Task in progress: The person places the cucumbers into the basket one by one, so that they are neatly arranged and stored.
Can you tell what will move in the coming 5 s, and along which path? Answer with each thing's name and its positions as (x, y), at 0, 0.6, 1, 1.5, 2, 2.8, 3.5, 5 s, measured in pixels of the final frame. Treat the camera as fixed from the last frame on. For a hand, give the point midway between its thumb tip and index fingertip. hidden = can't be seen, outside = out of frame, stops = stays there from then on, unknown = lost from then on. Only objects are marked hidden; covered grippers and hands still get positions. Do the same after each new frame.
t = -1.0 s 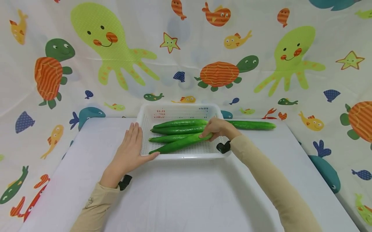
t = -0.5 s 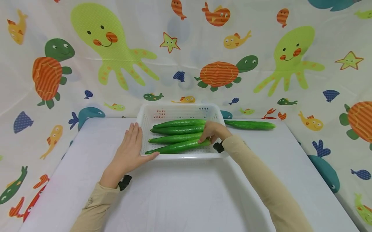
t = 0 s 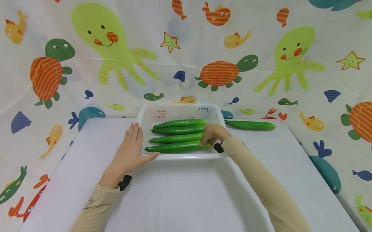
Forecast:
green cucumber: (249, 125) (249, 125) (249, 125) (249, 125) (250, 126) (252, 129) (250, 113) (188, 148)
right hand: (199, 144) (204, 130) (234, 110) (267, 112) (265, 125) (266, 132) (269, 115) (202, 144)

